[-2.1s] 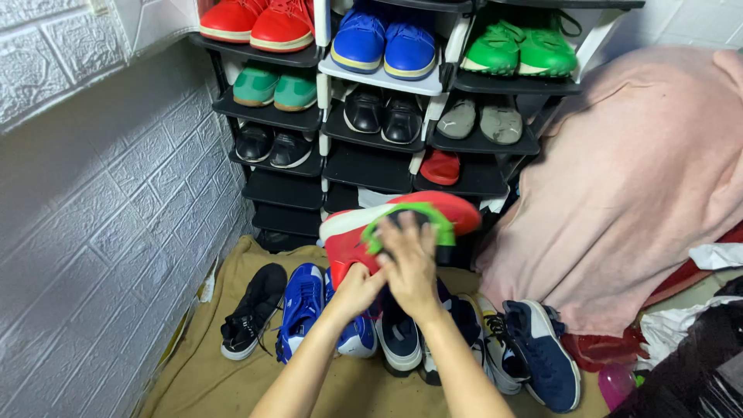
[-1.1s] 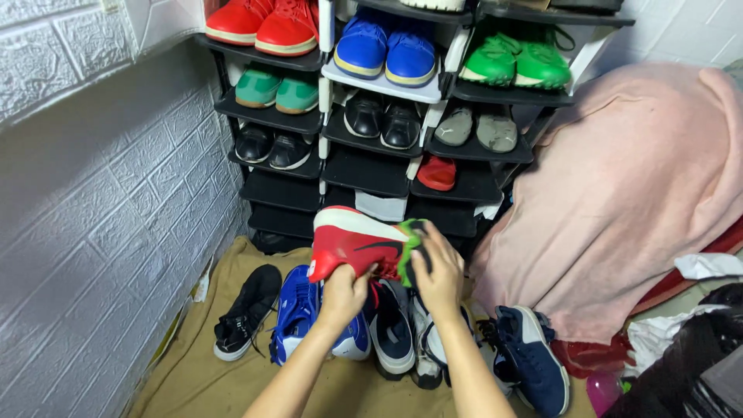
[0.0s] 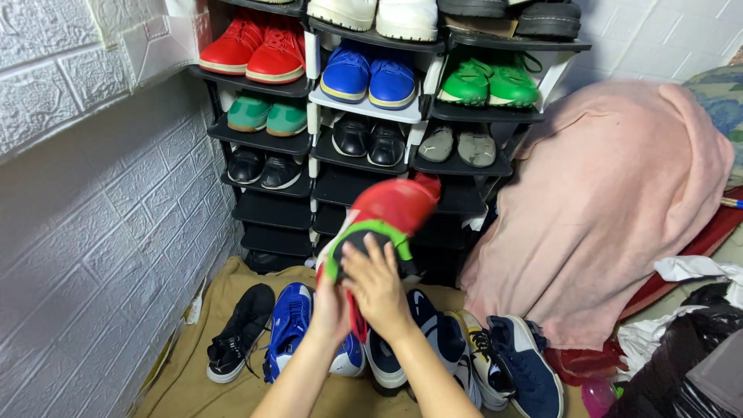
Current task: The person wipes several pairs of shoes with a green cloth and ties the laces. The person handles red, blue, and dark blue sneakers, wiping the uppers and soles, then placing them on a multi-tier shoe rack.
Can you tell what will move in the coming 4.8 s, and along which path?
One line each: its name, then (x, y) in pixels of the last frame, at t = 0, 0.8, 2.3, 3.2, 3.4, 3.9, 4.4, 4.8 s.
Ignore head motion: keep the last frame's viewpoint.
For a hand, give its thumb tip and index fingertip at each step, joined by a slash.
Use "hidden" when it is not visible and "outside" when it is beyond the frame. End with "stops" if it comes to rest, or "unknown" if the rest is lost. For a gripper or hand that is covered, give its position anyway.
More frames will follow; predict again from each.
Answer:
red sneaker with white sole: (377, 230) (330, 237) (378, 270) (372, 251) (360, 247) (382, 329) (395, 306) (366, 292)
green and black cloth: (368, 250) (354, 263) (391, 217) (377, 260) (383, 311) (362, 261) (391, 242) (406, 269)
left hand: (326, 259)/(352, 247) (318, 269)/(345, 256) (348, 274)/(400, 276) (338, 265)/(382, 263) (361, 265)/(370, 264) (377, 308)/(387, 290) (375, 314)/(380, 307) (362, 287)/(368, 283)
right hand: (353, 277)/(350, 258) (345, 289)/(338, 269) (375, 238)/(377, 220) (377, 298)/(366, 272) (395, 302)/(390, 282) (350, 279)/(343, 265) (393, 267)/(394, 223) (398, 292)/(387, 269)

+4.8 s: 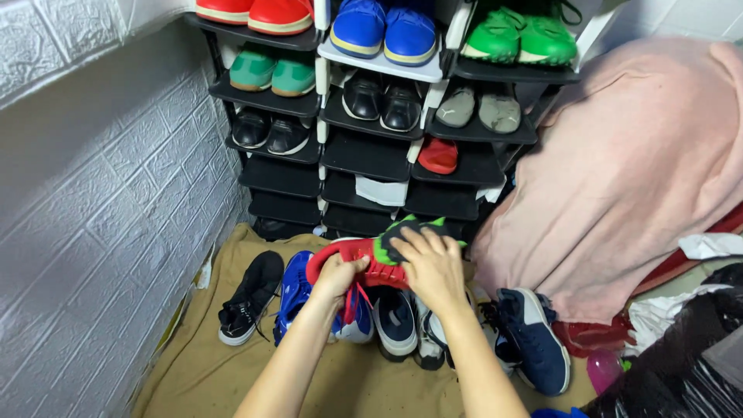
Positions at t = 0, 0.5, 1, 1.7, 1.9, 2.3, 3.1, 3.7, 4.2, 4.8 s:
red sneaker with white sole: (371, 262) (371, 221) (352, 205) (476, 227) (506, 193) (501, 176) (485, 165) stops
green and black cloth: (414, 240) (360, 266) (359, 313) (359, 313) (359, 313) (359, 313) (359, 313) (359, 316) (412, 264) (450, 301)
blue and white sneaker: (295, 295) (295, 295) (295, 295) (295, 295) (295, 295) (295, 295) (295, 295) (310, 287) (307, 285) (346, 259)
left hand: (367, 258)/(373, 253) (316, 238)/(363, 243) (312, 218)/(336, 211) (403, 245)/(416, 242) (365, 235)/(376, 232) (349, 221)/(358, 216) (329, 222)/(339, 218) (335, 318)/(314, 310) (324, 303)/(308, 296) (309, 271)/(312, 254)
right hand: (404, 264)/(394, 240) (368, 301)/(352, 280) (368, 283)/(369, 271) (523, 234)/(529, 220) (545, 220)/(555, 212) (518, 204)/(540, 219) (492, 177)/(511, 186) (352, 357)/(337, 317) (429, 263)/(421, 248) (438, 274)/(441, 263)

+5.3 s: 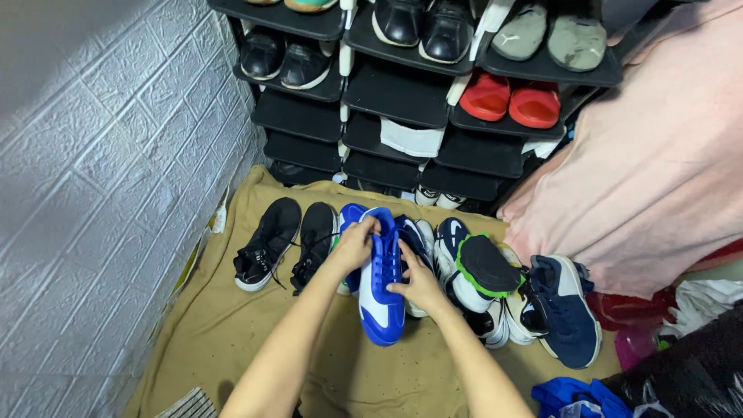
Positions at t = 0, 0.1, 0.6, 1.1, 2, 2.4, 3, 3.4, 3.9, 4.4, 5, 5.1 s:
left hand: (367, 235)/(376, 224) (369, 235)/(375, 226) (370, 238)/(370, 229) (374, 239)/(380, 240) (379, 255)/(381, 232) (381, 232)/(379, 227) (329, 231)/(317, 224) (352, 265)/(341, 273) (385, 213)/(391, 208) (387, 256)/(387, 241) (378, 225)/(379, 236) (380, 222)/(381, 233)
right hand: (388, 290)/(398, 239) (391, 284)/(402, 239) (383, 255)/(375, 239) (392, 247)/(394, 241) (397, 288)/(399, 291) (394, 283)/(393, 286) (422, 263)/(420, 260) (417, 268)/(415, 272) (383, 261)/(383, 249) (384, 253)/(389, 255) (466, 207)/(464, 218) (460, 209)/(459, 223)

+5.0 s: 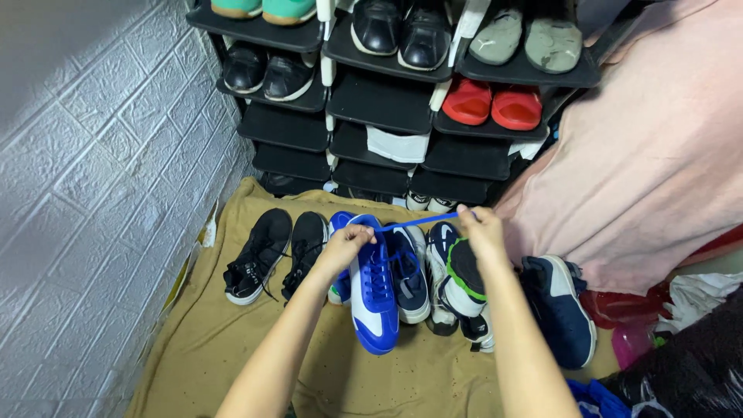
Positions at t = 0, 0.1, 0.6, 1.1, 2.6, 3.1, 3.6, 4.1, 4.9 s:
left hand: (371, 232)/(372, 242) (372, 228)/(375, 239) (371, 244)/(371, 242) (400, 203)/(409, 204) (409, 240)/(409, 257) (377, 254)/(379, 252) (379, 263)/(382, 258) (380, 262)/(382, 257) (378, 261)/(377, 256)
right hand: (457, 209)/(456, 220) (451, 211)/(452, 225) (486, 185)/(477, 196) (404, 198)/(401, 203) (450, 214)/(455, 219) (406, 253)/(403, 252) (399, 266)/(399, 267) (395, 265)/(392, 262) (388, 257)/(384, 249)

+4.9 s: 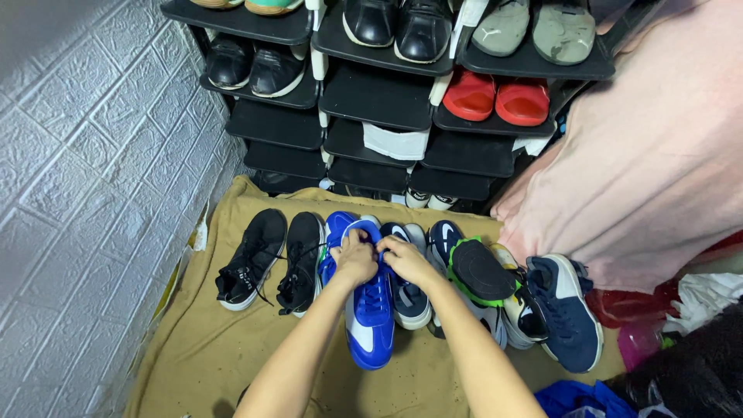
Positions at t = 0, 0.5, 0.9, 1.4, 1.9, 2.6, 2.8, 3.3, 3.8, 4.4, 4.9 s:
left hand: (373, 259)/(372, 254) (368, 268)/(374, 263) (365, 253)/(368, 250) (242, 166)/(249, 168) (352, 241)/(375, 234) (420, 196)/(427, 160) (392, 169)/(404, 161) (371, 186)/(368, 189) (349, 222)/(351, 221) (361, 249)/(360, 245) (360, 251)/(360, 247)
right hand: (384, 256)/(380, 248) (383, 262)/(379, 259) (387, 263)/(382, 260) (385, 258)/(375, 255) (413, 256)/(404, 249) (447, 168)/(435, 160) (416, 170)/(408, 166) (366, 183)/(365, 172) (386, 225)/(381, 221) (373, 247)/(374, 251) (372, 252)/(371, 250)

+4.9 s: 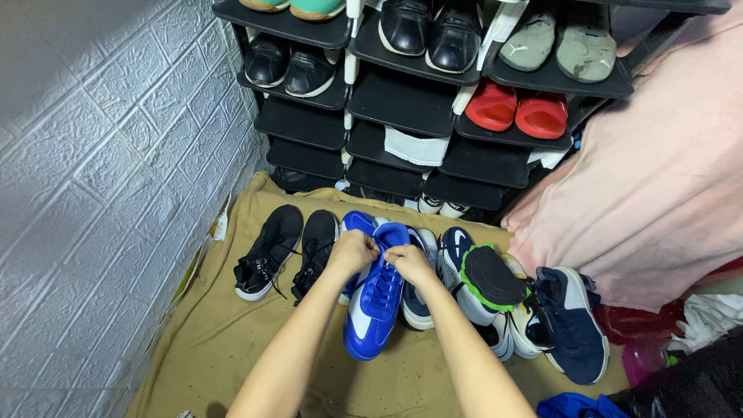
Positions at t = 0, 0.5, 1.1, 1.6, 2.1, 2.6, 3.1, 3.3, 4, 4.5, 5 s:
left hand: (376, 253)/(376, 250) (374, 252)/(378, 249) (381, 259)/(385, 249) (386, 258)/(391, 250) (383, 259)/(384, 252) (389, 250)/(389, 251) (394, 252)/(387, 254) (384, 242)/(379, 255) (390, 235)/(393, 238) (390, 238)/(383, 229) (399, 244)/(393, 250)
right hand: (387, 256)/(386, 254) (388, 258)/(385, 254) (387, 262)/(383, 262) (393, 261)/(393, 263) (384, 261)/(385, 258) (493, 199)/(492, 190) (487, 147)/(486, 146) (422, 200)/(429, 198) (388, 255)/(387, 253) (393, 252)/(391, 257) (398, 246)/(396, 245)

